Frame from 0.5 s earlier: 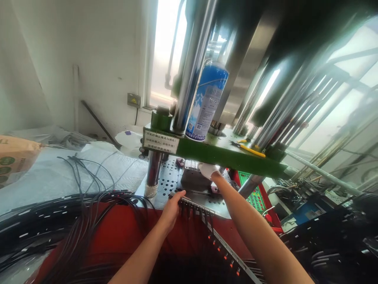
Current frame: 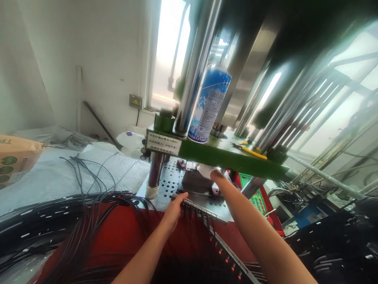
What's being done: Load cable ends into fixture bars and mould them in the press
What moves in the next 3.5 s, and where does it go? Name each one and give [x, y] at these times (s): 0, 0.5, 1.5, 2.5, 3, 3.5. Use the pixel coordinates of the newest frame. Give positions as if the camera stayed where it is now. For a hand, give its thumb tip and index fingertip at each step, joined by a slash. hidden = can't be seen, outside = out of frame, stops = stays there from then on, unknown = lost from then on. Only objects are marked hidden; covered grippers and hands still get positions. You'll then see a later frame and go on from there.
metal fixture bar with bare pins: [200, 209] [200, 209] [257, 202] [250, 198] [242, 212] [237, 220]
bunch of black cables: [197, 221] [197, 223] [234, 248] [227, 240] [203, 250] [172, 263]
left hand: [188, 193]/[192, 204] [188, 193]/[194, 202] [236, 247]/[236, 279] [240, 253]/[237, 279] unknown

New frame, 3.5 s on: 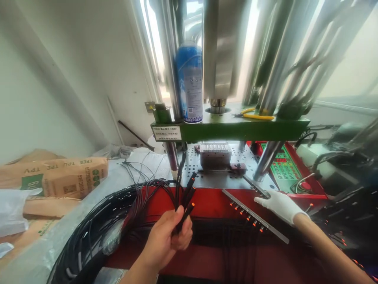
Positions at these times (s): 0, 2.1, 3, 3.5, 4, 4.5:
single black cable with moulded plug: hidden [227, 199] [217, 200] [217, 202] [217, 201] [220, 197]
right hand: [259, 198]/[260, 194] [223, 195]/[220, 197] [219, 211]/[216, 213] [217, 210]/[220, 222] [216, 212]/[224, 232] [219, 207]/[216, 222]

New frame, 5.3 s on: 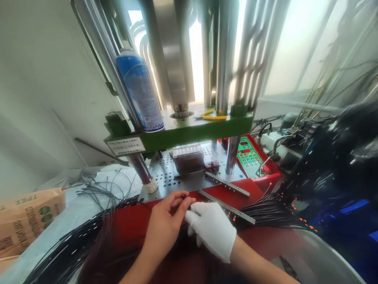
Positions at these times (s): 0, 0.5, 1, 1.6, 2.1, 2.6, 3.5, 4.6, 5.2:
single black cable with moulded plug: [184, 201] [173, 211] [174, 218] [137, 216] [123, 223] [166, 211] [202, 211] stops
right hand: [185, 212]/[190, 229] [176, 236]/[185, 234] [178, 241]/[186, 241] [136, 186]/[141, 186] [127, 140]/[132, 141] [188, 202]/[190, 212] [213, 207]/[208, 214] [208, 208]/[208, 223] [207, 218]/[207, 225]

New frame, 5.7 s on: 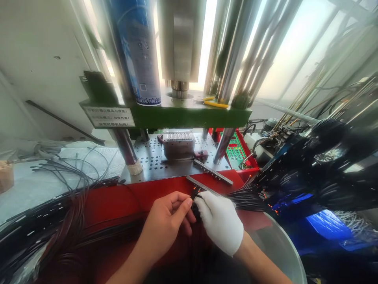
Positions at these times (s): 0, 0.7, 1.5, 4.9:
left hand: [190, 199]/[193, 209] [193, 204]/[192, 201] [193, 205]/[193, 201] unknown
right hand: [200, 199]/[199, 204] [211, 192]/[205, 195] [205, 199]/[201, 206] [216, 162]/[214, 169]

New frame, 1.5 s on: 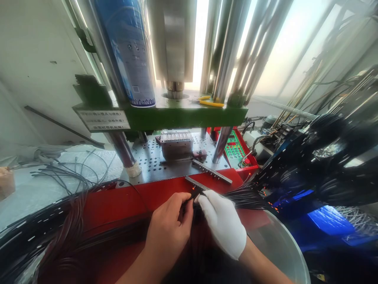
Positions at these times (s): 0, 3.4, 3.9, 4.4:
single black cable with moulded plug: [193, 196] hidden hidden [116, 182]
right hand: [202, 199]/[198, 206] [214, 162]/[212, 169] [224, 106]/[216, 101] [185, 102]/[192, 108]

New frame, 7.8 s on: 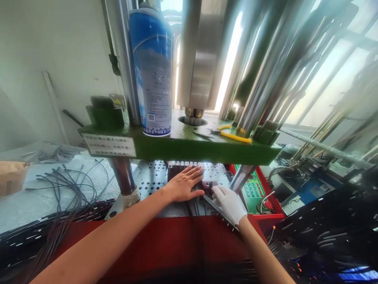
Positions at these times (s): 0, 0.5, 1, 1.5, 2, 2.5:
metal fixture bar with bare pins: [219, 210] [211, 205] [209, 203] stops
left hand: [203, 192]/[206, 176] [202, 177]/[201, 167] [195, 173]/[196, 172] [192, 173]/[191, 171] [188, 175]/[186, 172] [187, 176]/[184, 173]
right hand: [216, 187]/[213, 194] [216, 193]/[214, 199] stops

